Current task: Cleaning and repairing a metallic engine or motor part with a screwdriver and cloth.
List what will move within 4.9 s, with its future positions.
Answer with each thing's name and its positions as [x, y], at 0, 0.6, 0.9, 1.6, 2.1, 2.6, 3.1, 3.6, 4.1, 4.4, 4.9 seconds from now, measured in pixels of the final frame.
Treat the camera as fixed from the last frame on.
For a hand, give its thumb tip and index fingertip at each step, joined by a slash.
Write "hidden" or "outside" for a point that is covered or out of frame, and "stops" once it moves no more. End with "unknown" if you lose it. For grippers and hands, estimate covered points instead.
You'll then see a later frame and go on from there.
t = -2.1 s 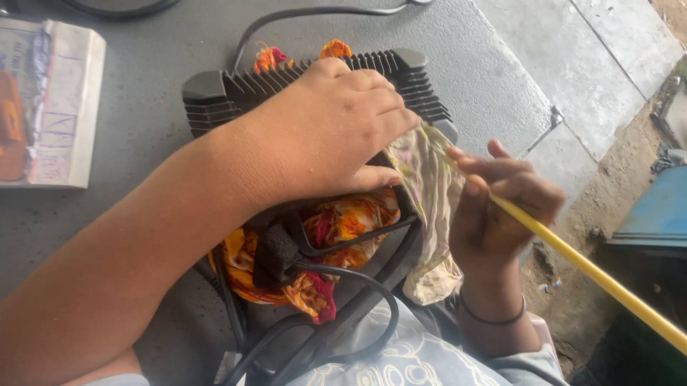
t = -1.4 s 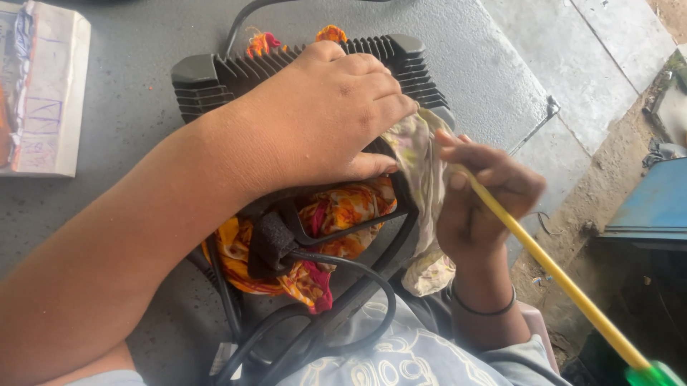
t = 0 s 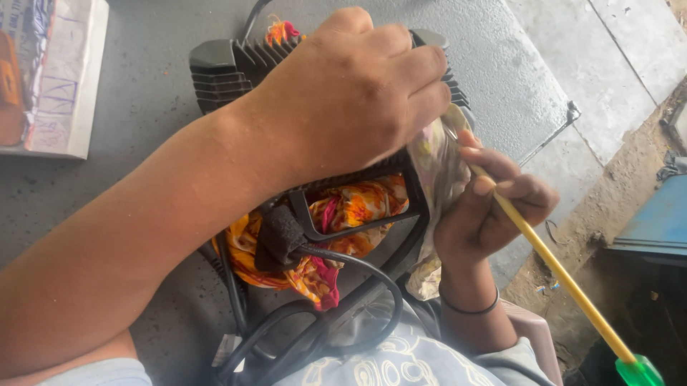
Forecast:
screwdriver with yellow shaft and green handle: [565, 279] [550, 291] [592, 283] [635, 224] outside outside outside outside [659, 251] [598, 208] [459, 177]
pale patterned cleaning cloth: [438, 182] [437, 180] [437, 180] [446, 181] [465, 176] [449, 203] [440, 222] [451, 235] [456, 175] [446, 159] [413, 146]
left hand: [428, 109]/[417, 101] [421, 152]/[411, 131] [415, 150]/[411, 130] [419, 141]/[405, 129] [423, 151]/[422, 129] [416, 140]/[415, 112] [409, 151]/[410, 125] [411, 148]/[410, 120] [415, 148]/[404, 139] [401, 146]/[406, 146] [380, 173]/[383, 170]
right hand: [483, 183]/[508, 185] [471, 198]/[496, 202] [477, 190]/[505, 190] [513, 164]/[531, 165] [583, 149]/[581, 138] [681, 103]/[575, 147] [557, 142]/[499, 171] [520, 135]/[496, 181] [590, 215]/[544, 229] [572, 189]/[528, 213] [541, 188]/[524, 195]

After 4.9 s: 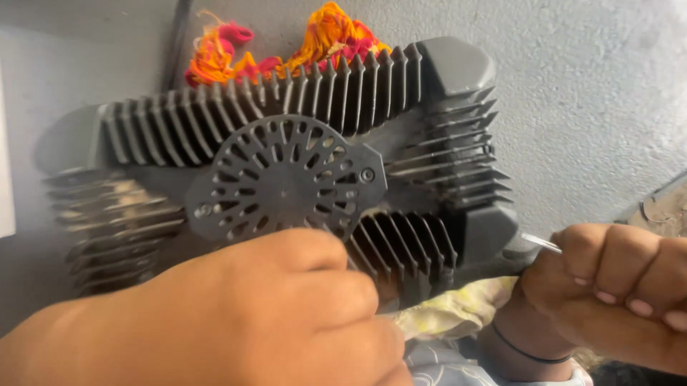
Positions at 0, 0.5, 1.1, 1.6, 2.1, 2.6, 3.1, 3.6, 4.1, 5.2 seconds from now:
screwdriver with yellow shaft and green handle: [543, 243] [606, 236] [533, 301] hidden hidden hidden hidden hidden hidden hidden
pale patterned cleaning cloth: [451, 309] [475, 292] outside outside outside outside outside outside outside outside
left hand: outside/[369, 376] [356, 363]/[371, 351] [349, 379]/[427, 324] unknown
right hand: outside/[672, 323] outside/[669, 328] outside unknown

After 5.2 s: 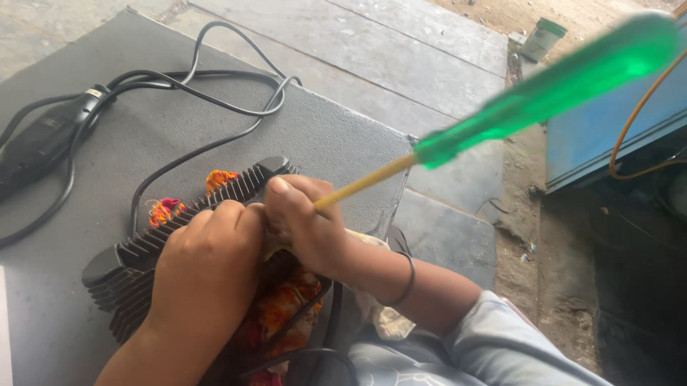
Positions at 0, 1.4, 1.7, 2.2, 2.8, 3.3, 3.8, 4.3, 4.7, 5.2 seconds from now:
screwdriver with yellow shaft and green handle: [440, 148] [465, 225] [481, 232] [474, 200] [476, 242] [479, 257] [478, 277] [480, 281] [476, 280] [467, 221]
pale patterned cleaning cloth: [374, 295] [364, 301] [363, 296] [361, 301] [367, 310] [353, 311] [278, 262] [279, 262] [274, 262] [287, 271]
left hand: [258, 238]/[254, 228] [249, 240]/[250, 221] [248, 249]/[253, 210] [251, 250]/[256, 222] [251, 253]/[256, 224] [254, 248]/[256, 220] [259, 244]/[254, 218] [253, 248]/[255, 217] [257, 246]/[254, 221] [259, 244]/[255, 224]
right hand: [285, 189]/[289, 226] [286, 200]/[291, 239] [310, 211]/[314, 248] [315, 204]/[314, 242] [323, 225]/[301, 245] [315, 234]/[303, 245] [295, 226]/[304, 242] [289, 228]/[316, 243] [283, 227]/[316, 244] [281, 223]/[318, 242]

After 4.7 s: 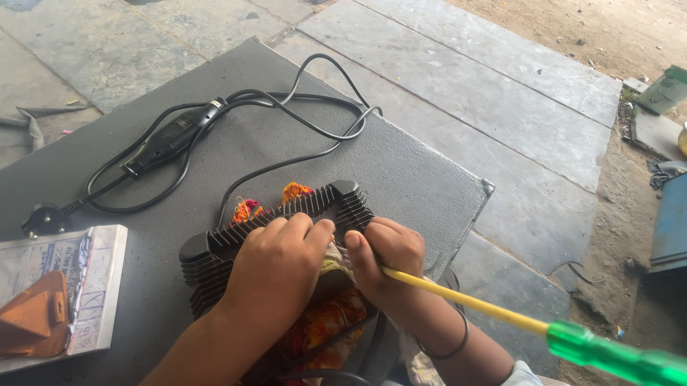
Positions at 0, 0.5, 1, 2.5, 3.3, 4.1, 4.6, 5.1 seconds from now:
screwdriver with yellow shaft and green handle: [537, 327] [535, 264] [555, 327] [532, 258] [520, 347] [474, 348] [463, 352] [478, 355]
pale patterned cleaning cloth: [335, 264] [344, 274] [336, 263] [342, 261] [410, 327] [342, 257] stops
right hand: [349, 233]/[375, 255] [348, 229]/[377, 253] [349, 240]/[376, 260] [346, 223]/[362, 242] [343, 272]/[350, 262] [355, 275]/[363, 269] [364, 283]/[376, 284] [358, 274]/[376, 277]

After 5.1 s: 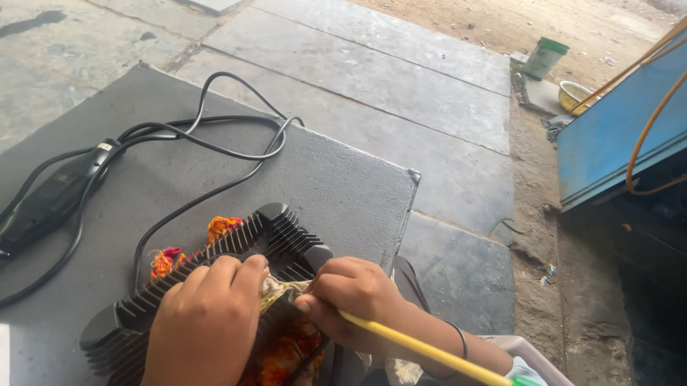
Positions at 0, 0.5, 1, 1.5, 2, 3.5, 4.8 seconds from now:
screwdriver with yellow shaft and green handle: [435, 354] [457, 362] [487, 345] [494, 356] [444, 355] [449, 361] [397, 329]
pale patterned cleaning cloth: [281, 289] [285, 290] [286, 289] [297, 289] [282, 286] [312, 287] [336, 331]
left hand: [261, 280]/[260, 253] [264, 279]/[255, 255] [265, 281]/[262, 254] [260, 275]/[251, 259] [254, 281]/[250, 256] [255, 274]/[249, 253] [307, 372]/[298, 367]
right hand: [301, 302]/[321, 299] [309, 310]/[331, 310] [312, 293]/[326, 293] [311, 296]/[329, 296] [299, 297]/[313, 295] [326, 309]/[336, 307] [331, 251]/[325, 246]

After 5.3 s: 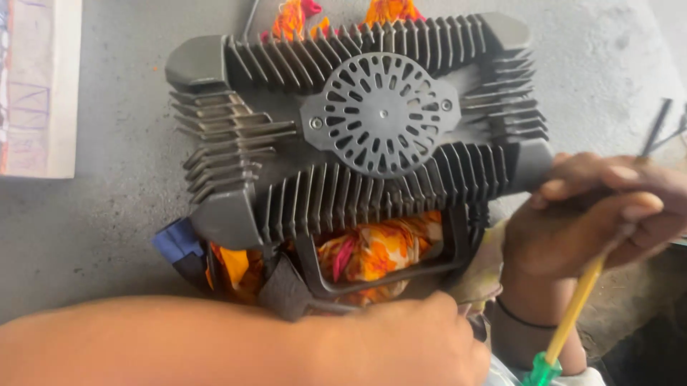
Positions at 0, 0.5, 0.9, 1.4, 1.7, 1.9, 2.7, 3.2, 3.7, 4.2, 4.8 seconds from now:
screwdriver with yellow shaft and green handle: [582, 292] [614, 315] [672, 309] [580, 282] [569, 314] [556, 352] outside outside outside outside hidden
pale patterned cleaning cloth: [481, 273] [504, 276] [527, 284] [482, 262] [472, 263] [472, 275] [439, 318] [434, 326] [474, 365] [504, 354] [463, 357]
right hand: [647, 208]/[623, 176] [628, 225]/[596, 215] outside [624, 322]/[602, 259] [512, 307]/[529, 303] [502, 311]/[517, 291] [463, 241]/[473, 253] [444, 240]/[461, 254] [419, 234]/[444, 248] [460, 162]/[475, 204] [471, 147]/[474, 190]

